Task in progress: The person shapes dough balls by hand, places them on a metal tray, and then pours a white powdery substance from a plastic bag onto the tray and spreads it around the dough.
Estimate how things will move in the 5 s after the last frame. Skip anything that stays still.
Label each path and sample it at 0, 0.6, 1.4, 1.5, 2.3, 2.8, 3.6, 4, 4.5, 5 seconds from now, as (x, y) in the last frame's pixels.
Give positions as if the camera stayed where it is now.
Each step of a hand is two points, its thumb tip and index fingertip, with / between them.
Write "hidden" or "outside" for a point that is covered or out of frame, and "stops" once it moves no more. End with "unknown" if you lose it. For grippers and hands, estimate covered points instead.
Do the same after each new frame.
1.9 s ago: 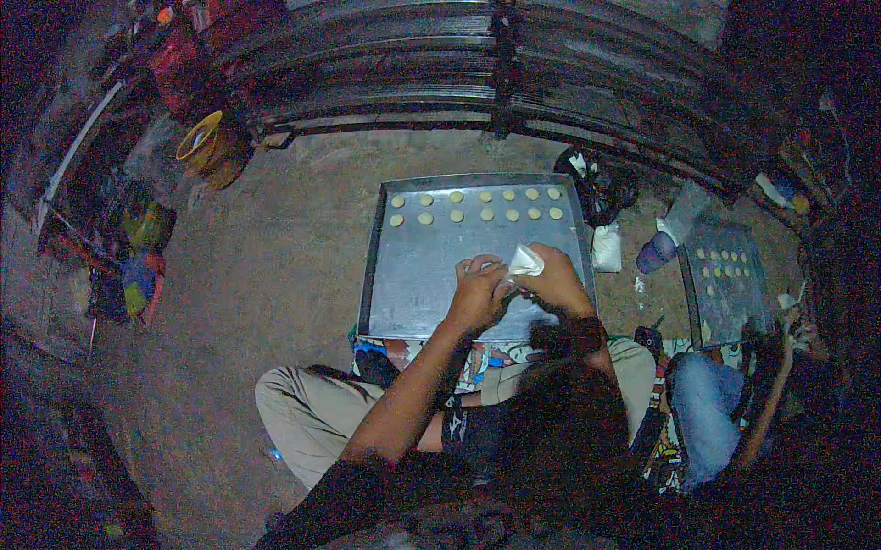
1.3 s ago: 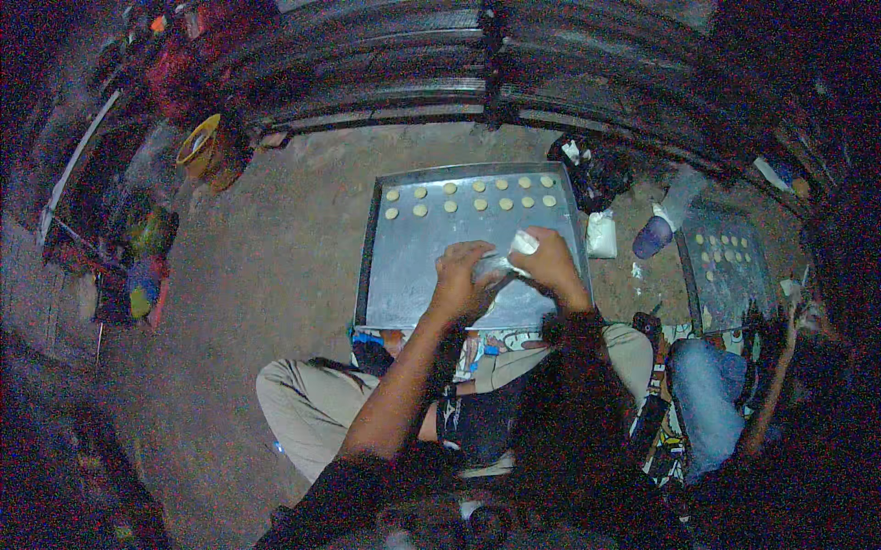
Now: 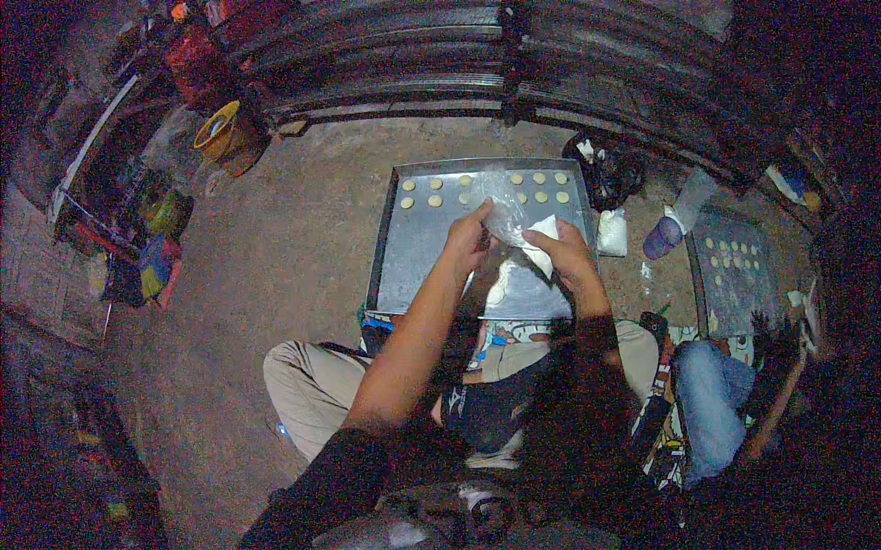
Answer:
clear plastic flour bag: (518, 223) (400, 186) (324, 240) (324, 240) (357, 232) (352, 244) stops
left hand: (488, 203)/(501, 210) (389, 185)/(391, 185) (317, 248)/(311, 243) (320, 249)/(314, 244) (352, 249)/(329, 235) (477, 312)/(498, 289) (472, 304)/(483, 281) (483, 304)/(490, 277) (472, 297)/(471, 274) (469, 293)/(463, 267)
right hand: (529, 235)/(534, 227) (508, 267)/(503, 272) (508, 293)/(507, 291) (510, 288)/(511, 286) (512, 272)/(517, 272) (520, 264)/(525, 263) (515, 263)/(518, 262) (515, 263)/(518, 263) (507, 288)/(491, 280) (504, 301)/(491, 277)

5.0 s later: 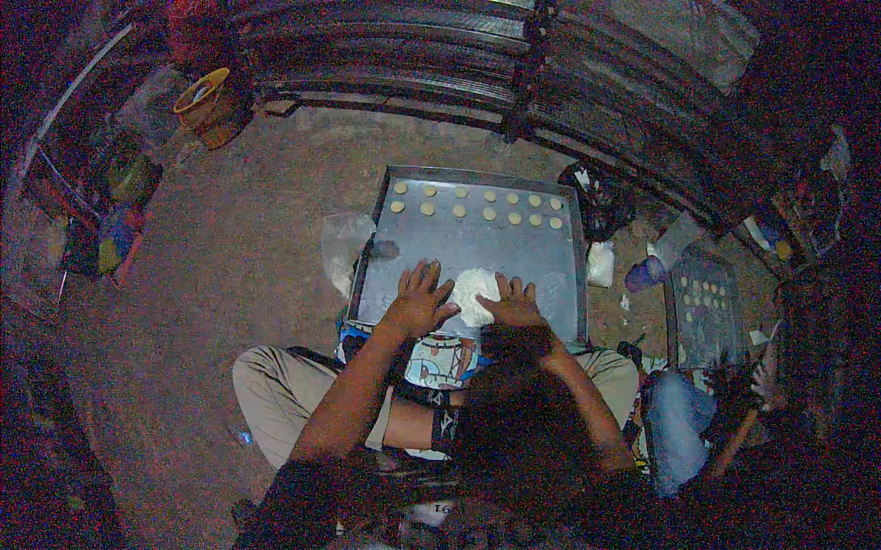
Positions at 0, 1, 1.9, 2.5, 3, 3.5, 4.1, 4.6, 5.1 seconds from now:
purple plastic cup: (644, 274) (644, 274) (644, 274) (644, 274) (640, 272) (648, 273) (629, 237) (502, 276) (504, 285)
left hand: (456, 310)/(450, 282) (461, 311)/(477, 297) (472, 323)/(472, 298) (476, 328)/(477, 305) (480, 326)/(474, 301) (475, 326)/(468, 302) (474, 324)/(468, 299) (457, 327)/(452, 278) (459, 319)/(455, 278)
right hand: (489, 321)/(477, 296) (492, 323)/(490, 301) (498, 310)/(496, 299) (499, 297)/(499, 288) (651, 251)/(665, 253) (629, 267)/(649, 281) (610, 243)/(637, 237) (502, 301)/(512, 262) (510, 310)/(513, 271)

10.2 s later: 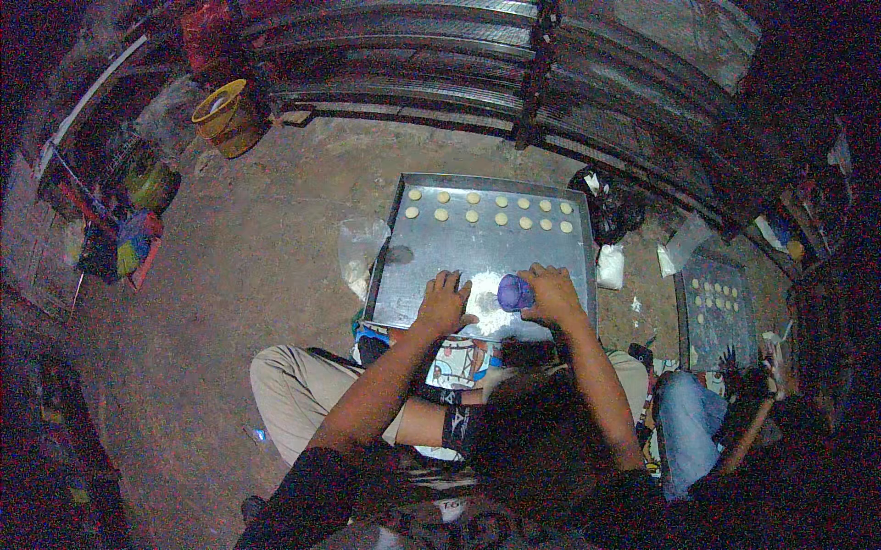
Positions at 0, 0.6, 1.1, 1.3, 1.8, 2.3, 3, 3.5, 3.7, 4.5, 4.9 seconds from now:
purple plastic cup: (516, 293) (516, 292) (553, 261) (611, 243) (643, 281) (638, 290) stops
left hand: (474, 320)/(468, 283) (473, 322)/(468, 284) (473, 319)/(470, 284) (477, 315)/(473, 279) (461, 303)/(459, 282) (464, 299)/(461, 296) (464, 293)/(467, 287) (452, 290)/(453, 286) stops
right hand: (529, 318)/(523, 277) (529, 317)/(524, 277) (547, 275)/(562, 248) (594, 253)/(615, 237) (636, 262)/(655, 259) (644, 263)/(657, 262) (523, 282)/(516, 277) (480, 286)/(472, 285) (494, 286)/(486, 285) (523, 298)/(517, 291) (529, 291)/(533, 290)

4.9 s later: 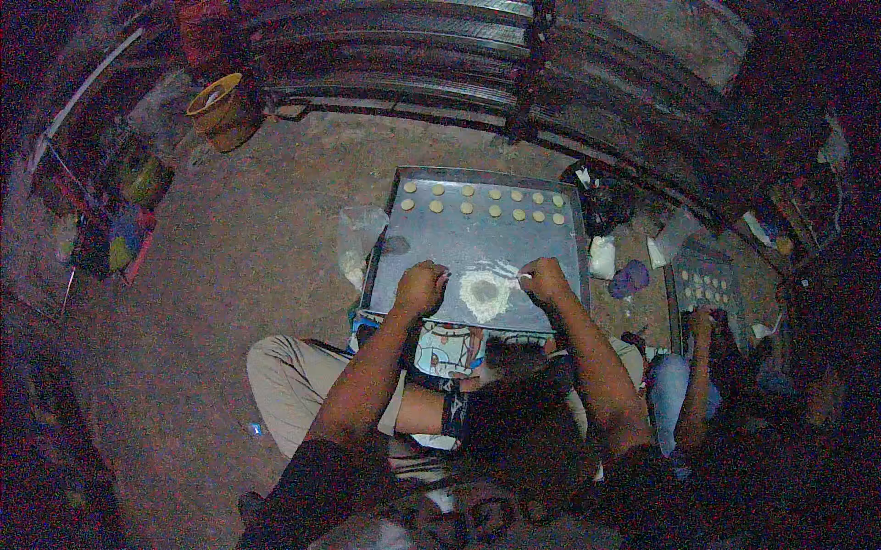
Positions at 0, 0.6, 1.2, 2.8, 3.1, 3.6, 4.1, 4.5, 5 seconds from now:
left hand: (446, 278)/(445, 274) (446, 279)/(446, 273) (458, 283)/(459, 273) (457, 305)/(451, 291) (454, 302)/(451, 288) (455, 301)/(455, 286) (455, 291)/(457, 276) stops
right hand: (523, 280)/(526, 279) (495, 275)/(492, 267) (505, 281)/(509, 273) (515, 294)/(516, 285) (491, 280)/(492, 272) (489, 281)/(491, 274) (519, 269)/(521, 257) (512, 277)/(506, 269) (511, 287)/(499, 278)

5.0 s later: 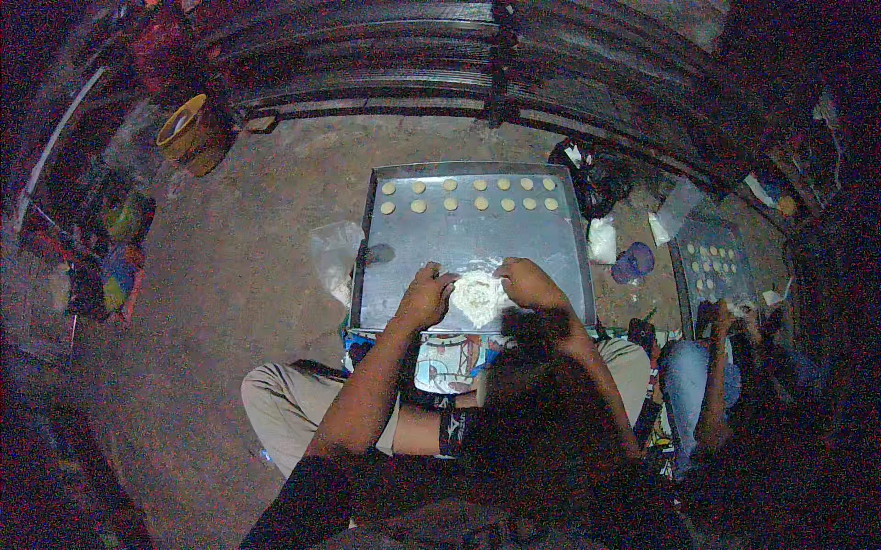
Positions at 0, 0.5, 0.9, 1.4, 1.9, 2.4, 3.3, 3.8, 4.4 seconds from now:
left hand: (450, 287)/(455, 275) (457, 287)/(462, 267) (469, 292)/(463, 273) (462, 292)/(455, 275) (476, 290)/(469, 272) (471, 291)/(464, 277) (447, 299)/(450, 290) (447, 302)/(455, 291) (469, 318)/(477, 309)
right hand: (509, 284)/(496, 274) (495, 281)/(476, 270) (491, 284)/(482, 272) (505, 279)/(495, 273) (491, 279)/(480, 264) (503, 280)/(495, 279) (493, 320)/(511, 278) (498, 319)/(509, 280) (494, 325)/(517, 307)

